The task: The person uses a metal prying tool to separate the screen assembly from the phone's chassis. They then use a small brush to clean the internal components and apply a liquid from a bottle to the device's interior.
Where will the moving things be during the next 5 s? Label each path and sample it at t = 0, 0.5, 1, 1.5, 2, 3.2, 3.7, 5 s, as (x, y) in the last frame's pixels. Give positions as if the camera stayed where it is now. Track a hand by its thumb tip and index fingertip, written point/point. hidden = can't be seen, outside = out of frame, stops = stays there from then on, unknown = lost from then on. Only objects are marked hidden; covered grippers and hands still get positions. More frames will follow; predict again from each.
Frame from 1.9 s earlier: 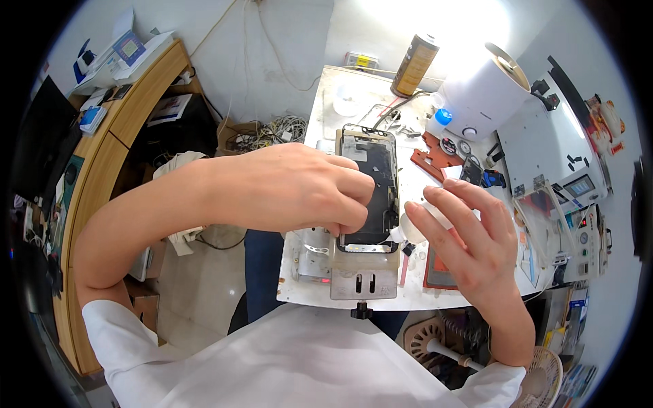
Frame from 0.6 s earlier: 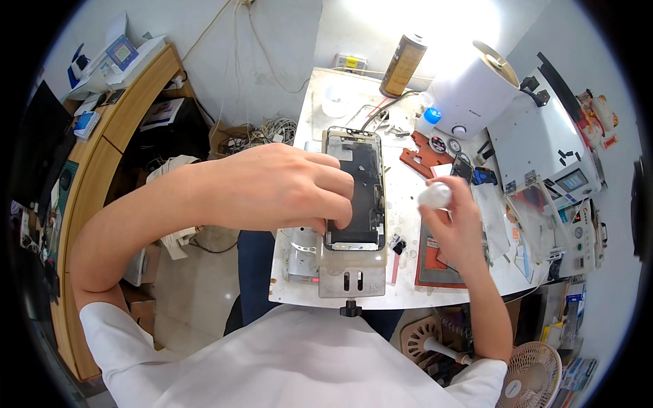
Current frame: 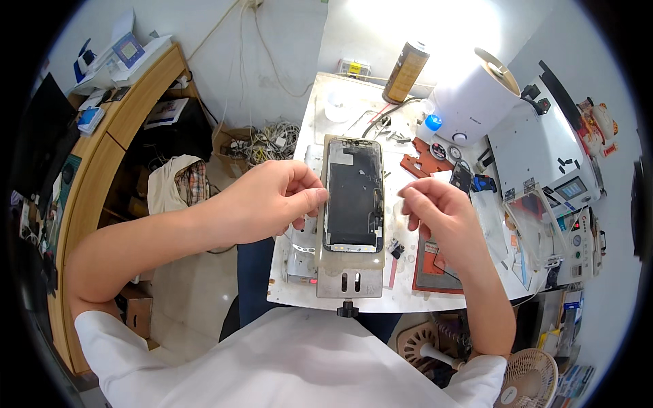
black flex cable with connectors: (395, 248) (395, 248) (395, 248) (395, 248) (395, 248) hidden hidden (342, 230)
left hand: (324, 198)/(317, 207) (323, 205)/(321, 210) (323, 205)/(322, 209) (325, 228)/(318, 238) (328, 240)/(315, 250) (326, 243)/(312, 251) (326, 244)/(311, 246) (338, 214)/(321, 217)
right hand: (411, 193)/(403, 195) (389, 194)/(387, 204) (389, 202)/(385, 210) (390, 224)/(388, 235) (384, 233)/(390, 244) (381, 242)/(393, 250) (384, 242)/(394, 251) (358, 226)/(355, 218)

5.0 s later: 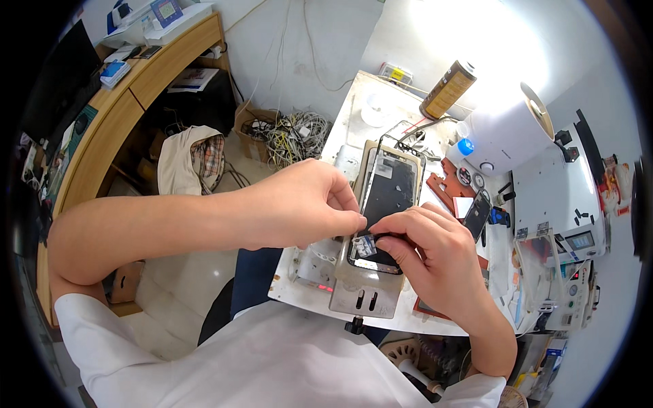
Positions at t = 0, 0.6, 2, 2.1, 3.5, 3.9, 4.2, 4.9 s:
small translucent squeeze bottle with needle tip: hidden hidden hidden hidden (426, 260) (419, 259) (450, 259) (480, 262)
black flex cable with connectors: (366, 244) (364, 247) (373, 247) (373, 248) (372, 247) (378, 248) (376, 247) (388, 252)
left hand: (366, 227)/(345, 225) (365, 227)/(343, 224) (363, 246)/(373, 215) (363, 244)/(372, 215) (373, 240)/(371, 229) (375, 241)/(376, 231) (374, 242)/(374, 234) (370, 241)/(369, 240)
right hand: (384, 243)/(383, 235) (383, 240)/(381, 235) (388, 243)/(391, 229) (390, 241)/(394, 227) (443, 267)/(436, 244) (439, 269)/(428, 242) (464, 267)/(461, 242) (480, 271)/(492, 248)

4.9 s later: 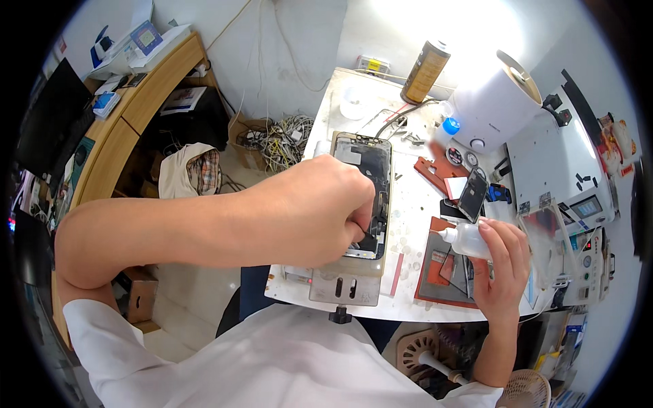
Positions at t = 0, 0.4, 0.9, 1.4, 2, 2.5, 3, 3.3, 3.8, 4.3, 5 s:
small translucent squeeze bottle with needle tip: (469, 240) (473, 242) (474, 244) (416, 251) (429, 249) (437, 252) (401, 250) (398, 249) (391, 248) (392, 248) (451, 249)
left hand: (346, 230)/(346, 229) (358, 230)/(358, 227) (346, 237)/(343, 229) (348, 237)/(348, 229) (353, 236)/(353, 228) (355, 236)/(356, 226) (353, 232)/(351, 226) (350, 234)/(351, 229) (334, 233)/(332, 230) (340, 232)/(332, 228) (343, 235)/(340, 227)
right hand: (474, 250)/(483, 224) (480, 253)/(486, 229) (476, 254)/(488, 230) (432, 261)/(428, 235) (444, 257)/(440, 233) (451, 260)/(450, 236) (426, 260)/(416, 236) (424, 259)/(411, 234) (417, 257)/(403, 233) (419, 256)/(407, 233) (454, 262)/(464, 232)

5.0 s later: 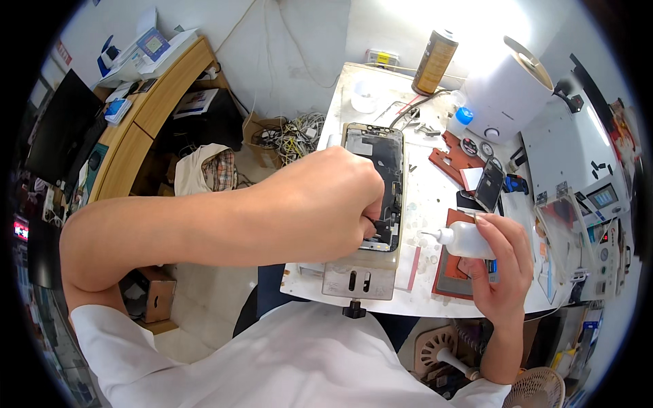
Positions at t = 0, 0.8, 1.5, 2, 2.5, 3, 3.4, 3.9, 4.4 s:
small translucent squeeze bottle with needle tip: (466, 240) (478, 239) (455, 216) (433, 216) hidden hidden hidden hidden hidden
left hand: (356, 227)/(353, 220) (371, 229)/(368, 220) (346, 231)/(345, 228) (353, 232)/(348, 220) (344, 229)/(331, 225) (340, 227)/(324, 226) (338, 229)/(318, 231) (336, 229)/(321, 232) (347, 224)/(340, 223)
right hand: (471, 253)/(480, 222) (479, 254)/(491, 226) (444, 229)/(457, 203) (452, 233)/(458, 208) (379, 233)/(386, 227) (376, 233)/(385, 227) (376, 235)/(380, 226) (384, 234)/(379, 221) (395, 237)/(387, 222)

